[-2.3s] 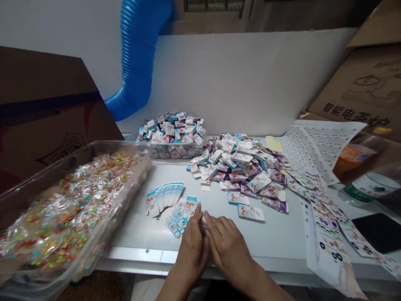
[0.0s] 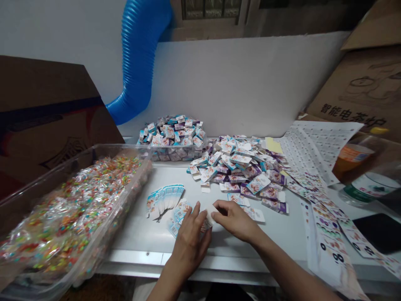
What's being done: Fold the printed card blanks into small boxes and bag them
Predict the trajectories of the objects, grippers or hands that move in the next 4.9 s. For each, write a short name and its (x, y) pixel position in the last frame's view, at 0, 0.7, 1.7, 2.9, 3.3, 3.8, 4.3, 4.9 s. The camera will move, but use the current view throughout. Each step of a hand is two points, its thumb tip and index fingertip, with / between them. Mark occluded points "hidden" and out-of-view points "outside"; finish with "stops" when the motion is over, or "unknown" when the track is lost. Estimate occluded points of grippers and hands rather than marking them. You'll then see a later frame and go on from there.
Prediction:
blue and white printed card box: hidden (185, 211) (185, 211) (196, 214) (204, 221) (210, 224) (208, 219) (205, 220)
left hand: (205, 229)/(207, 211) (206, 229)/(206, 214) (206, 236)/(201, 212) (194, 223)/(191, 203) (195, 227)/(201, 211) (202, 233)/(208, 215) (203, 229)/(204, 212) (202, 229)/(201, 211)
right hand: (213, 213)/(211, 217) (208, 221)/(200, 217) (208, 233)/(200, 215) (205, 205)/(204, 213) (208, 221)/(205, 222) (215, 219)/(210, 220) (210, 221)/(205, 217) (210, 225)/(203, 211)

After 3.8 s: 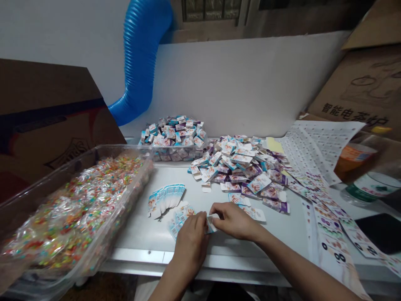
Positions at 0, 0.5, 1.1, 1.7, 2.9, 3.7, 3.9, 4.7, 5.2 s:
blue and white printed card box: (211, 223) (208, 218) (205, 219) (201, 221) hidden hidden hidden hidden hidden
blue and white printed card box: hidden hidden (185, 214) (185, 214) (187, 220) (206, 218) stops
left hand: (203, 232)/(209, 215) (204, 228)/(205, 211) (203, 228)/(201, 210) (200, 230)/(197, 210) (175, 230)/(166, 215) (204, 229)/(201, 203) (199, 230)/(201, 206) (203, 227)/(203, 208) (202, 227)/(206, 210)
right hand: (216, 218)/(210, 219) (211, 220)/(205, 216) (211, 224)/(204, 210) (207, 233)/(198, 213) (187, 240)/(184, 208) (207, 208)/(200, 211) (209, 215)/(199, 210) (213, 221)/(205, 207) (211, 215)/(204, 205)

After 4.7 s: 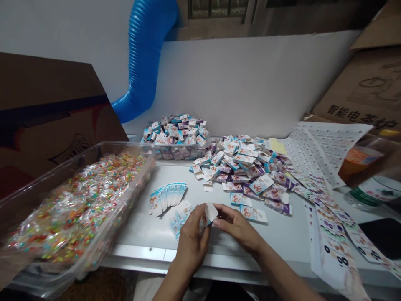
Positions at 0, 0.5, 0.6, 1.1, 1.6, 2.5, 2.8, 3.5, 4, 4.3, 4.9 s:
blue and white printed card box: hidden hidden hidden hidden (194, 219) (206, 217) (206, 220) (206, 211) (205, 217) (205, 218) (201, 219)
left hand: (204, 226)/(205, 207) (204, 227)/(208, 209) (204, 227)/(207, 209) (204, 229)/(202, 210) (180, 221)/(171, 206) (196, 225)/(202, 208) (198, 222)/(203, 216) (203, 222)/(204, 207) (203, 228)/(202, 209) (203, 227)/(202, 210) (201, 231)/(200, 211)
right hand: (215, 220)/(207, 207) (214, 215)/(206, 204) (211, 214)/(206, 205) (211, 236)/(205, 212) (216, 188)/(216, 173) (212, 218)/(206, 220) (211, 215)/(208, 218) (211, 216)/(203, 204) (210, 217)/(205, 207) (209, 225)/(204, 207) (208, 232)/(200, 211)

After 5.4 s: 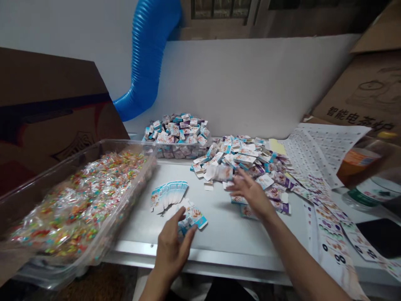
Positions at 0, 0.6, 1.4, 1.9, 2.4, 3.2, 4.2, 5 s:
blue and white printed card box: (197, 218) (200, 212) (210, 217) (211, 222) (207, 211) (206, 219) (203, 219) hidden
left hand: (193, 227)/(186, 208) (194, 218)/(197, 198) (199, 228)/(208, 204) (201, 224)/(211, 215) (204, 221)/(203, 204) (206, 227)/(204, 208) (205, 230)/(201, 209) (181, 224)/(176, 210)
right hand: (231, 184)/(228, 172) (207, 208)/(205, 217) (211, 219)/(210, 216) (213, 222)/(207, 222) (216, 217)/(207, 209) (209, 219)/(203, 208) (211, 235)/(204, 213) (193, 223)/(191, 213)

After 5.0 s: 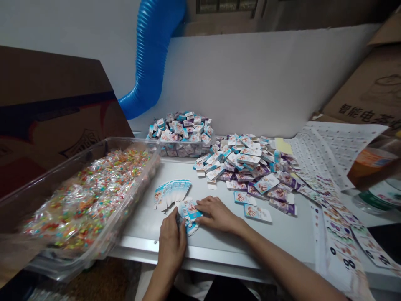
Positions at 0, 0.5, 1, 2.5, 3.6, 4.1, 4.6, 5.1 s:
blue and white printed card box: (192, 212) (193, 212) (208, 209) (218, 216) (211, 220) hidden hidden hidden
blue and white printed card box: hidden hidden hidden hidden (193, 208) (193, 212) (195, 216) (208, 212)
left hand: (184, 221)/(179, 207) (184, 224)/(183, 209) (200, 215)/(203, 198) (213, 224)/(215, 206) (210, 229)/(206, 205) (182, 217)/(174, 204) (184, 224)/(183, 211) (199, 217)/(204, 200)
right hand: (196, 221)/(194, 211) (195, 222)/(192, 213) (214, 205)/(209, 207) (222, 215)/(215, 204) (216, 222)/(208, 212) (197, 228)/(194, 201) unknown

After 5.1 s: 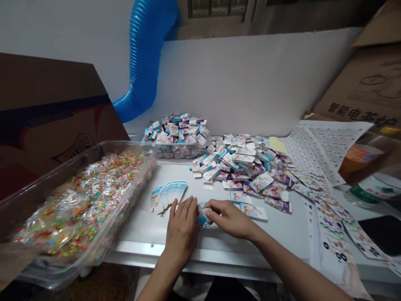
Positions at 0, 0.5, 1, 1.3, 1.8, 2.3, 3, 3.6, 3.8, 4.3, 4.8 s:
blue and white printed card box: (203, 212) (210, 217) (208, 209) (211, 214) (206, 215) (205, 217) hidden hidden hidden hidden hidden
blue and white printed card box: hidden hidden hidden hidden hidden hidden (200, 209) (204, 207) (204, 211) (210, 219) (207, 210)
left hand: (195, 218)/(200, 201) (201, 224)/(209, 208) (207, 222)/(202, 203) (205, 224)/(207, 208) (205, 225)/(200, 205) (204, 230)/(198, 206) (188, 220)/(181, 204) (194, 220)/(193, 205) (198, 215)/(204, 208) (203, 224)/(211, 211) (205, 220)/(205, 206)
right hand: (208, 212)/(204, 215) (215, 214)/(211, 217) (214, 216)/(208, 206) (210, 217)/(203, 207) (212, 219)/(204, 205) (211, 228)/(205, 207) (207, 217)/(203, 196) (209, 217)/(205, 202) (211, 214)/(204, 211) (215, 218)/(210, 218) (214, 216)/(207, 204)

